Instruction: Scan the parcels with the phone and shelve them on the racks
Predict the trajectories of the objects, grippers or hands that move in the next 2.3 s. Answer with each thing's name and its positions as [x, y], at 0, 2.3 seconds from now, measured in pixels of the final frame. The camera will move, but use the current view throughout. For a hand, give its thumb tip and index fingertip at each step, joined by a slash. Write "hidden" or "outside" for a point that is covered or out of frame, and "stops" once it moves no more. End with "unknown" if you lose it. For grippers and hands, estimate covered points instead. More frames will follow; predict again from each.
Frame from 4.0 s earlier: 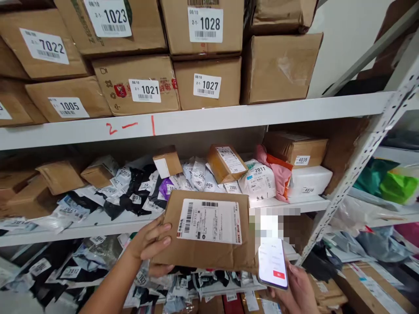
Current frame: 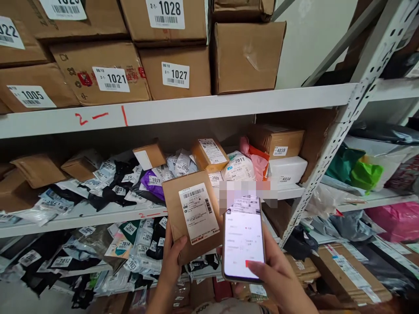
smartphone: [244, 240] outside
flat taped cardboard parcel with shipping label: [193, 215] outside
right hand: [250, 262]/[249, 215] outside

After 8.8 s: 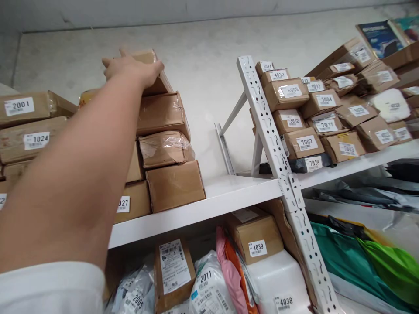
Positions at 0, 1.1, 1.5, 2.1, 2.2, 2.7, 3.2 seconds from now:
small narrow cardboard box: [151, 72] [116, 81] [116, 81] hidden hidden hidden hidden
left hand: [164, 65]/[114, 58] [178, 115]/[170, 96] unknown

